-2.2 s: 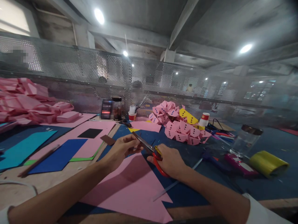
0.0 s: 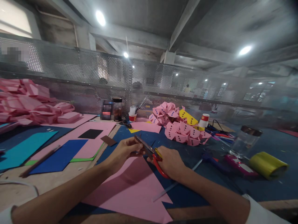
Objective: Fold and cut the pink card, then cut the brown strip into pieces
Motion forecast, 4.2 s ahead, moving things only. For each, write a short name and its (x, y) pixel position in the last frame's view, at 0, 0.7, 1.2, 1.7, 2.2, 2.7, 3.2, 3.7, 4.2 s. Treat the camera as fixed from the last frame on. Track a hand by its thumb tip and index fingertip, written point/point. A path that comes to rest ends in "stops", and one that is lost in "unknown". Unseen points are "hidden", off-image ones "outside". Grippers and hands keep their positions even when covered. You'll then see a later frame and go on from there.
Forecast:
red and yellow scissors: (154, 154) (157, 143) (157, 144) (157, 144) (159, 142) (158, 143) (156, 148) (154, 152) (153, 152)
narrow brown paper strip: (145, 148) (145, 156) (147, 169) (147, 167) (150, 162) (148, 161) (144, 150) (143, 144) (143, 144)
left hand: (144, 145)/(143, 147) (147, 154)/(145, 156) (150, 168)/(147, 166) (151, 166)/(147, 165) (151, 156)/(151, 162) (151, 156)/(149, 158) (144, 145)/(141, 146) (141, 140)/(138, 141) (141, 140)/(137, 142)
right hand: (152, 158)/(158, 156) (152, 150)/(158, 155) (152, 153)/(154, 155) (151, 153)/(154, 155) (154, 152)/(153, 153) (153, 152)/(154, 154) (150, 156)/(158, 155) (149, 159)/(158, 157) (150, 159)/(158, 156)

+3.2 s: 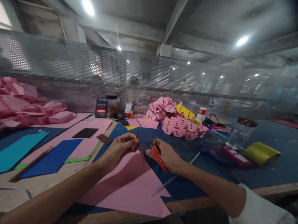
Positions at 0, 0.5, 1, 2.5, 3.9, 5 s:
red and yellow scissors: (153, 144) (151, 148) (151, 148) (151, 149) (152, 150) (156, 137)
narrow brown paper strip: (141, 147) (138, 141) (139, 141) (139, 143) (141, 144) (136, 159)
left hand: (140, 142)/(137, 143) (136, 137)/(133, 139) (136, 137)/(133, 140) (137, 138)/(133, 141) (137, 138)/(134, 141) (147, 152)/(145, 152)
right hand: (147, 153)/(155, 151) (146, 156)/(156, 153) (147, 155)/(155, 152) (148, 155)/(156, 151) (152, 153)/(157, 152) (150, 144)/(154, 148)

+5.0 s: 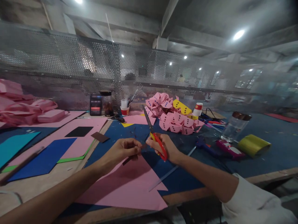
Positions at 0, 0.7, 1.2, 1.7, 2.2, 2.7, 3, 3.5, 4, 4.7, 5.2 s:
red and yellow scissors: (152, 133) (156, 131) (153, 133) (146, 144) stops
narrow brown paper strip: (132, 156) (143, 147) (136, 141) (132, 136) (132, 137) (133, 137) (133, 137) stops
left hand: (143, 148)/(142, 149) (143, 149)/(141, 150) (138, 141)/(135, 142) (133, 135)/(130, 138) (133, 136)/(130, 139) (133, 137)/(131, 140) stops
right hand: (147, 141)/(150, 144) (150, 137)/(153, 140) (148, 140)/(152, 143) (143, 152)/(152, 150) (143, 152)/(152, 148) stops

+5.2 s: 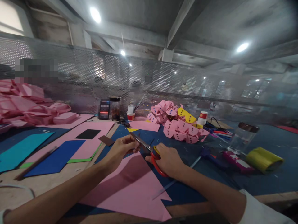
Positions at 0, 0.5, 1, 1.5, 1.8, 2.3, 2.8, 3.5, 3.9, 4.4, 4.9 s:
right hand: (148, 156)/(157, 154) (149, 156)/(157, 155) (149, 156)/(157, 155) (150, 156)/(158, 155) (148, 157)/(157, 158) (148, 157)/(156, 157) (147, 158)/(155, 156) (147, 159)/(156, 158) (149, 159)/(156, 159) (149, 152)/(157, 158) (148, 154)/(152, 158)

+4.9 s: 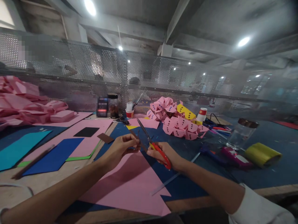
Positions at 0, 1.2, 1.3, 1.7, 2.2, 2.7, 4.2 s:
narrow brown paper strip: (138, 140) (143, 160) (143, 161) (141, 167) (146, 150) (138, 138) (136, 136)
left hand: (140, 141)/(137, 144) (147, 158)/(144, 159) (147, 160)/(144, 160) (146, 160)/(144, 161) (147, 151)/(145, 153) (138, 137)/(138, 137) (136, 135)/(136, 135)
right hand: (147, 152)/(152, 155) (148, 147)/(152, 151) (148, 148)/(152, 151) (148, 149)/(151, 152) (149, 148)/(152, 150) (150, 149)/(158, 149) (149, 152)/(158, 151)

